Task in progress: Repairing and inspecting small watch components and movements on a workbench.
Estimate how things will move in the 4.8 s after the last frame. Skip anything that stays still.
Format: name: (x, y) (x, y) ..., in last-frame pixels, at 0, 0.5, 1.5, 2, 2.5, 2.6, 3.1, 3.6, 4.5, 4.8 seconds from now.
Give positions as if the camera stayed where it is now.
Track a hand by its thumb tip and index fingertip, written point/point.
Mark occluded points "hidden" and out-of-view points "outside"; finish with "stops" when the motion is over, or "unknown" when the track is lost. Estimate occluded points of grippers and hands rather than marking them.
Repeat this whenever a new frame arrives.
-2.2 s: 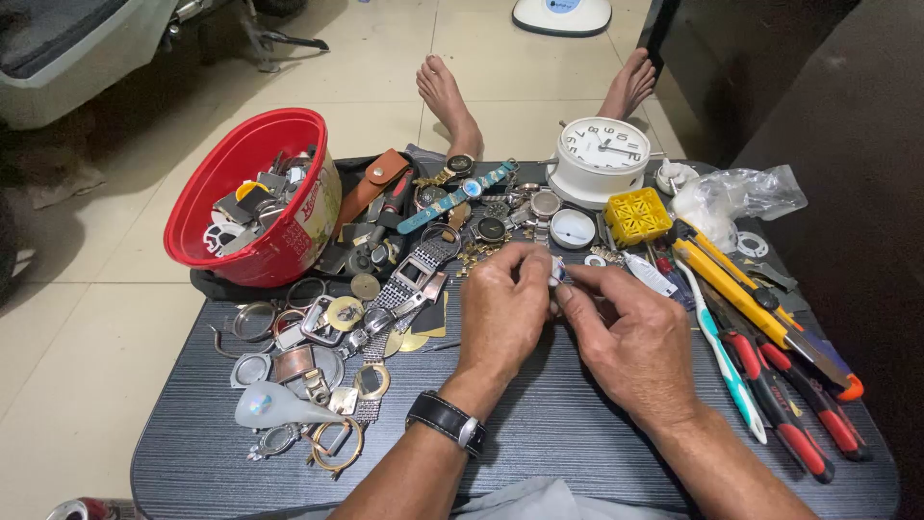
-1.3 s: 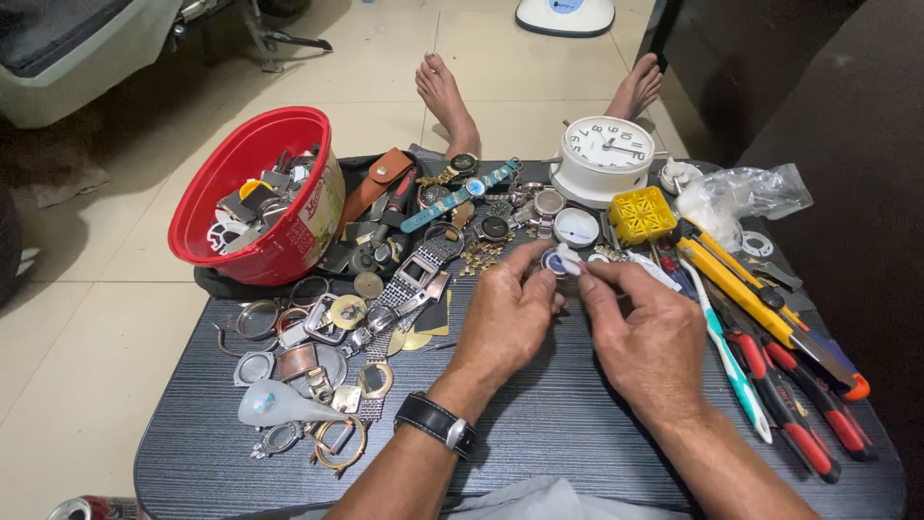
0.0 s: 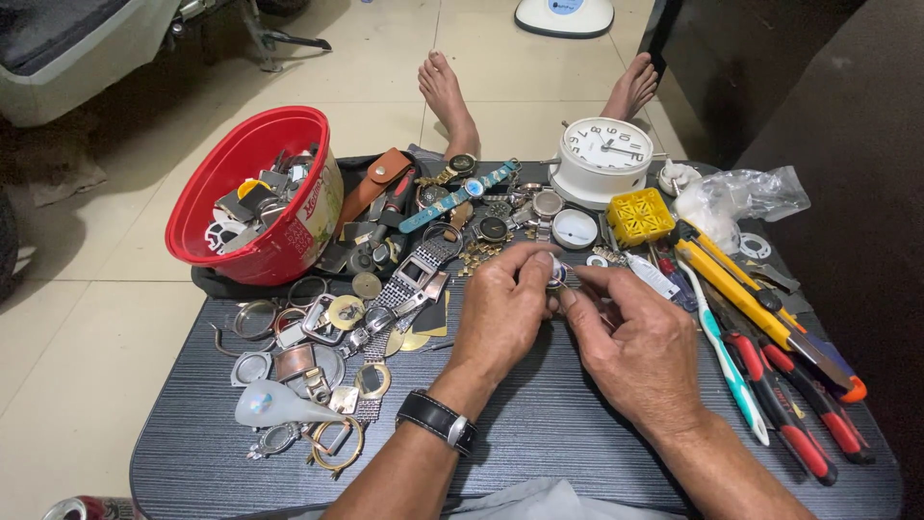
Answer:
tweezers with white cotton wad: (572, 282) (569, 278) (568, 274) (570, 277) (572, 265) (581, 262) (565, 273) stops
left hand: (537, 260)/(559, 254) (548, 285)/(553, 245) (545, 277)/(543, 246) (548, 282)/(553, 253) (558, 290)/(559, 258) (554, 285)/(567, 261) (554, 290)/(569, 262) (545, 278)/(554, 249) (539, 255)/(560, 269) (543, 268)/(559, 257)
right hand: (569, 294)/(575, 274) (580, 295)/(578, 282) (577, 289)/(573, 280) (578, 287)/(573, 280) (588, 285)/(589, 276) (597, 284)/(595, 274) (580, 294)/(576, 283) (581, 284)/(575, 278) (578, 290)/(573, 280) (585, 284)/(580, 279)

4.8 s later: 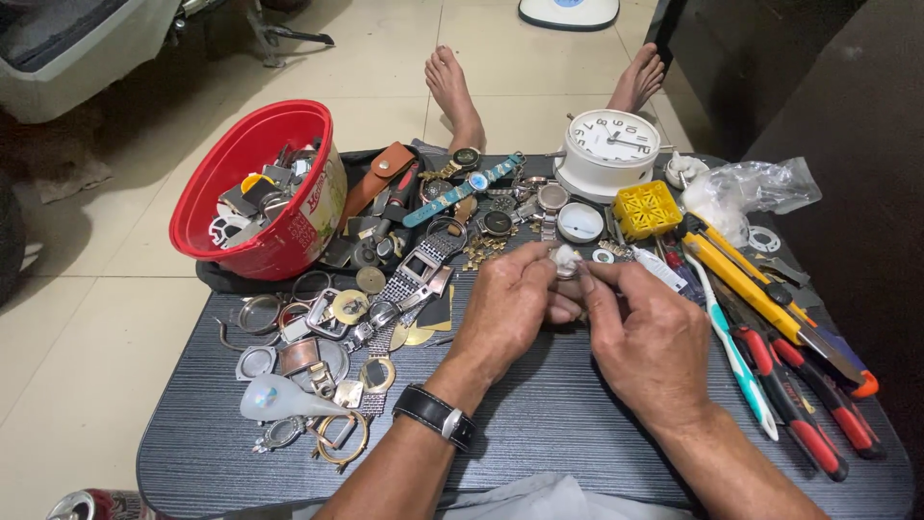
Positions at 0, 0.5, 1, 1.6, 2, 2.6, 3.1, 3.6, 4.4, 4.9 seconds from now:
small round watch case: (564, 266) (569, 269) (560, 260) (570, 268) (550, 249) (553, 254) (564, 257) (557, 258) (566, 259) (571, 267)
left hand: (548, 261)/(563, 250) (549, 278)/(564, 246) (545, 275)/(555, 241) (547, 285)/(576, 256) (535, 268)/(551, 231) (544, 253)/(549, 237) (550, 271)/(559, 240) (547, 257)/(561, 241) (553, 279)/(572, 239) (566, 287)/(577, 251)
right hand: (591, 277)/(585, 273) (591, 277)/(585, 274) (580, 295)/(574, 285) (592, 284)/(591, 275) (591, 289)/(592, 277) (580, 300)/(588, 268) (590, 281)/(582, 273) (585, 297)/(590, 276) (589, 286)/(587, 270) (603, 278)/(602, 266)

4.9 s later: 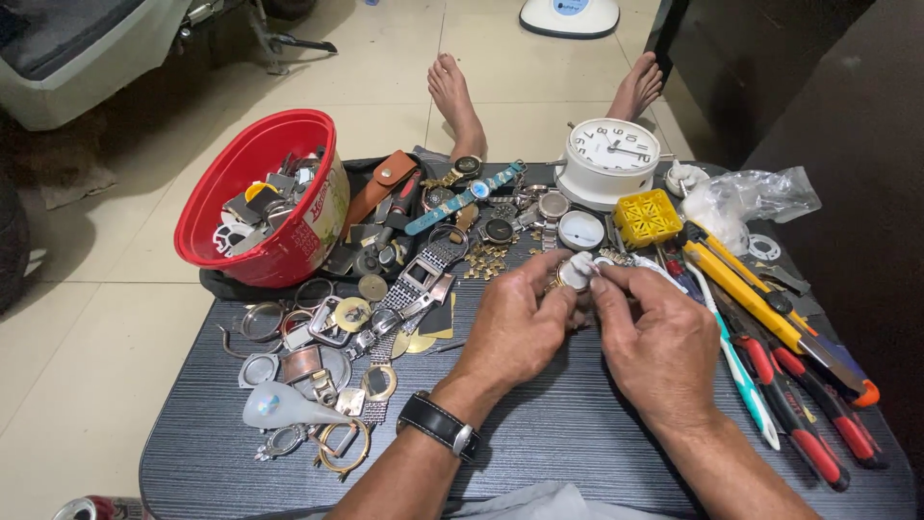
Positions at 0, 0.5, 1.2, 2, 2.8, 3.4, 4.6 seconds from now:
small round watch case: (572, 276) (559, 263) (573, 277) (567, 275) (558, 260) (561, 266) (569, 274)
tweezers with white cotton wad: (589, 267) (574, 279) (580, 271) (577, 279) (588, 269) (574, 287) (579, 270)
left hand: (567, 297)/(577, 261) (547, 275)/(560, 247) (555, 280)/(572, 258) (559, 267)/(571, 263) (550, 279)/(558, 240) (562, 266)/(560, 251) (555, 291)/(568, 255)
right hand: (603, 287)/(602, 275) (588, 301)/(584, 285) (590, 287)/(590, 280) (589, 300)/(582, 284) (603, 294)/(604, 286) (583, 302)/(576, 291) (596, 290)/(596, 278)

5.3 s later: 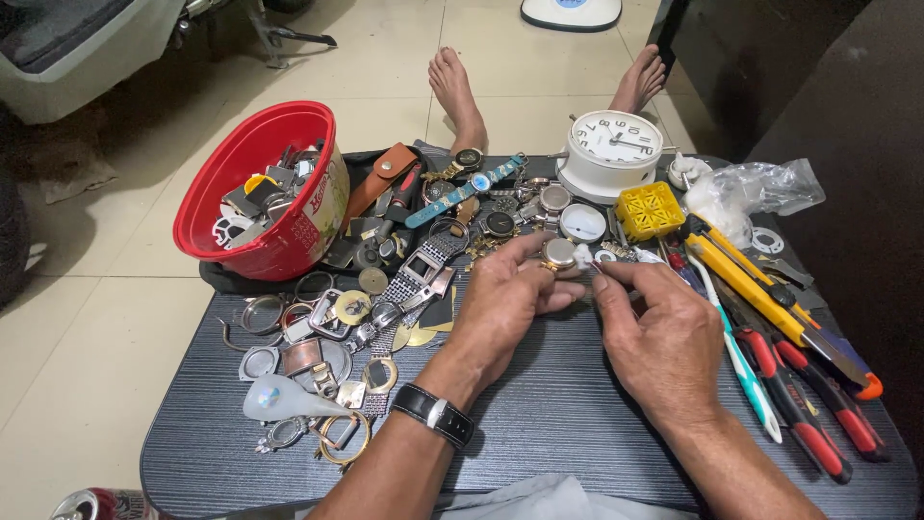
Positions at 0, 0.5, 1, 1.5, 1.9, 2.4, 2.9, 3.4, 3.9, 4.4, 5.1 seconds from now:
small round watch case: (559, 254) (577, 270) (570, 265) (571, 262) (572, 264) (569, 262) (565, 260) (565, 252) (573, 267) (562, 255) (570, 259)
tweezers with white cotton wad: (591, 261) (592, 258) (579, 268) (578, 275) (582, 265) (589, 262) (589, 260) (585, 261) (580, 267) (577, 267) (587, 259)
left hand: (543, 282)/(547, 237) (558, 290)/(575, 247) (561, 267)/(571, 246) (561, 260)/(572, 248) (566, 284)/(573, 246) (557, 283)/(565, 241) (556, 277)/(558, 240) (558, 268)/(559, 235) (567, 283)/(569, 249) (554, 270)/(554, 238) (557, 268)/(555, 242)

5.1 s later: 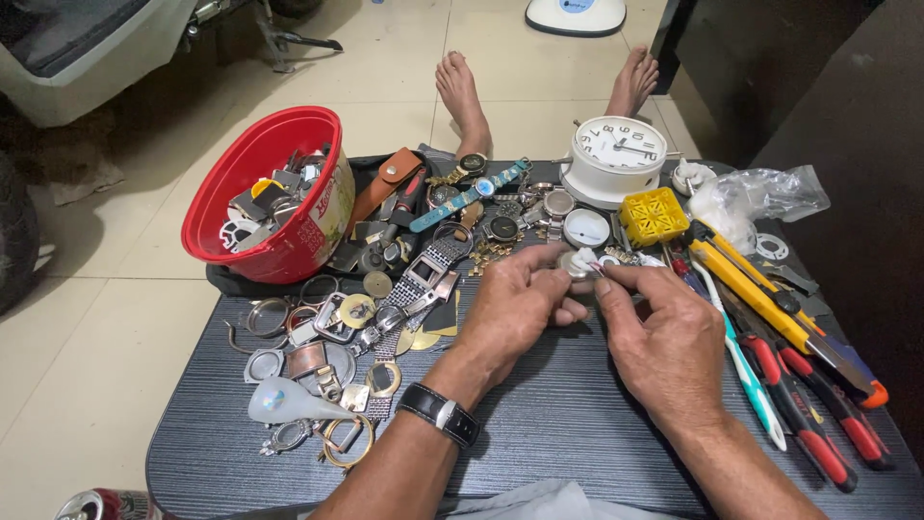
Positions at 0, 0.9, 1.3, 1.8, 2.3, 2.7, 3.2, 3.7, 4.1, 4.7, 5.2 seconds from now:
left hand: (560, 274)/(559, 248) (569, 262)/(577, 253) (565, 286)/(576, 247) (552, 278)/(556, 243) (555, 279)/(560, 245) (557, 275)/(557, 241) (564, 287)/(577, 253) (568, 287)/(576, 253) (556, 275)/(557, 243) (560, 280)/(566, 247) (552, 265)/(558, 238)

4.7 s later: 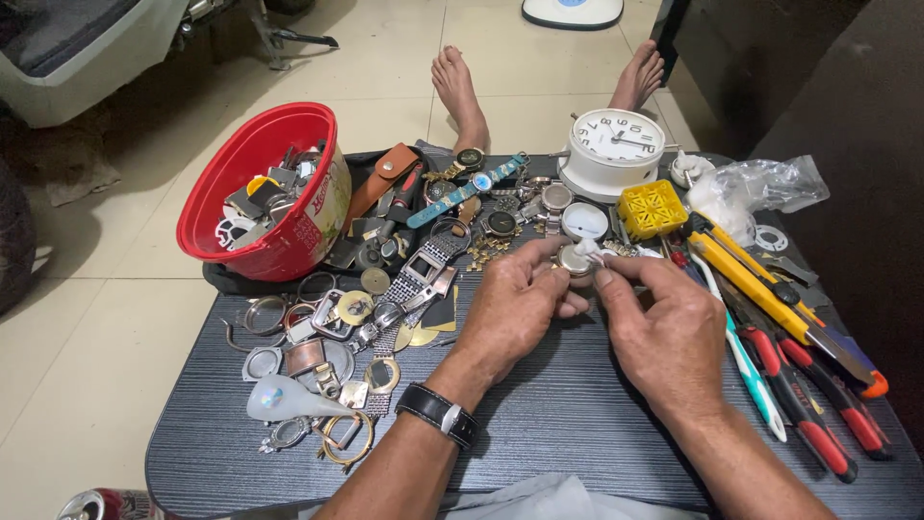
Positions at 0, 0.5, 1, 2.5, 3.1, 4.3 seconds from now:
tweezers with white cotton wad: (595, 256) (578, 269) (593, 255) (600, 257) (580, 267) (580, 266)
left hand: (557, 275)/(564, 242) (549, 260)/(555, 233) (552, 273)/(571, 237) (570, 284)/(574, 244) (556, 272)/(563, 238) (566, 249)/(567, 234)

